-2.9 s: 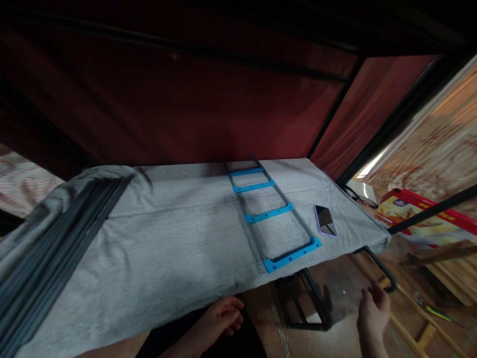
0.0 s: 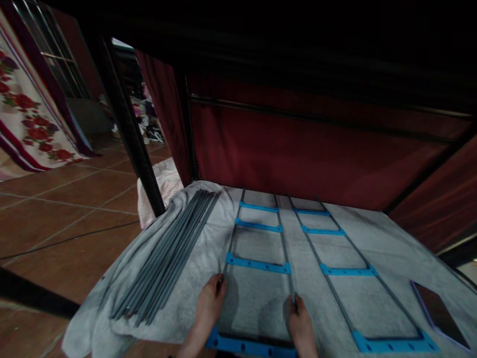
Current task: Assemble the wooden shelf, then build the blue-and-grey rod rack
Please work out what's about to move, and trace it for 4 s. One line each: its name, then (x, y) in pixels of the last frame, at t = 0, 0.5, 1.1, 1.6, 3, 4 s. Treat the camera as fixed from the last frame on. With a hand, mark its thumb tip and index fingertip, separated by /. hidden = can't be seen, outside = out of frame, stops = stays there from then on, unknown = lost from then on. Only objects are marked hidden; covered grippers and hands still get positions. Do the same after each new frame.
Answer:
left hand: (224, 281)/(225, 278) (219, 286)/(222, 281) (219, 283)/(222, 279) (221, 281)/(222, 278) (222, 282)/(224, 279) (205, 306)/(211, 286)
right hand: (284, 293)/(285, 298) (288, 308)/(292, 302) (287, 305)/(289, 295) unknown

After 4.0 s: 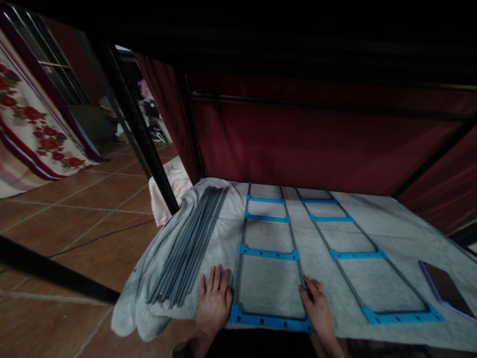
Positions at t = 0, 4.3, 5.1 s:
grey rod: hidden (204, 247) (325, 273)
left hand: (225, 290)/(229, 273) (206, 256)/(208, 252) (277, 313)/(287, 302)

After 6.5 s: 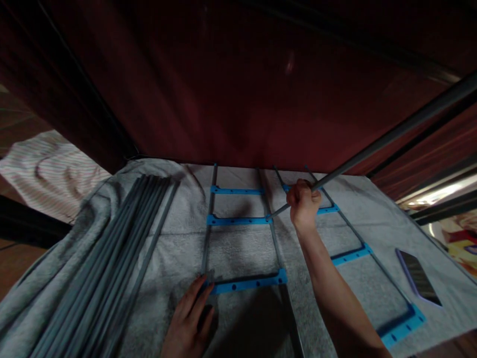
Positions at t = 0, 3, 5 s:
grey rod: (350, 164) (302, 153) (380, 111)
grey rod: (150, 254) (150, 254) outside
left hand: (208, 308)/(212, 286) (197, 315)/(212, 289) outside/(235, 341)
right hand: (298, 180)/(303, 199) (274, 191)/(283, 202) outside/(358, 357)

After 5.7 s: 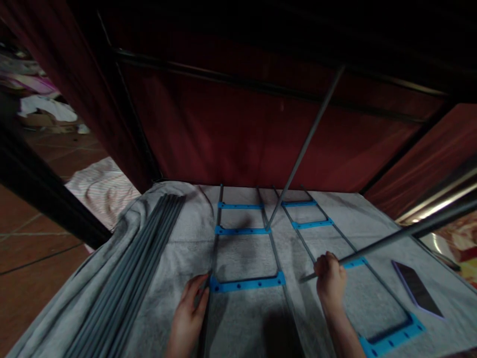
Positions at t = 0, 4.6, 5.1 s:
grey rod: (388, 240) (298, 144) (299, 135)
right hand: (325, 251)/(330, 268) (264, 186)/(267, 193) (264, 186)/(265, 193)

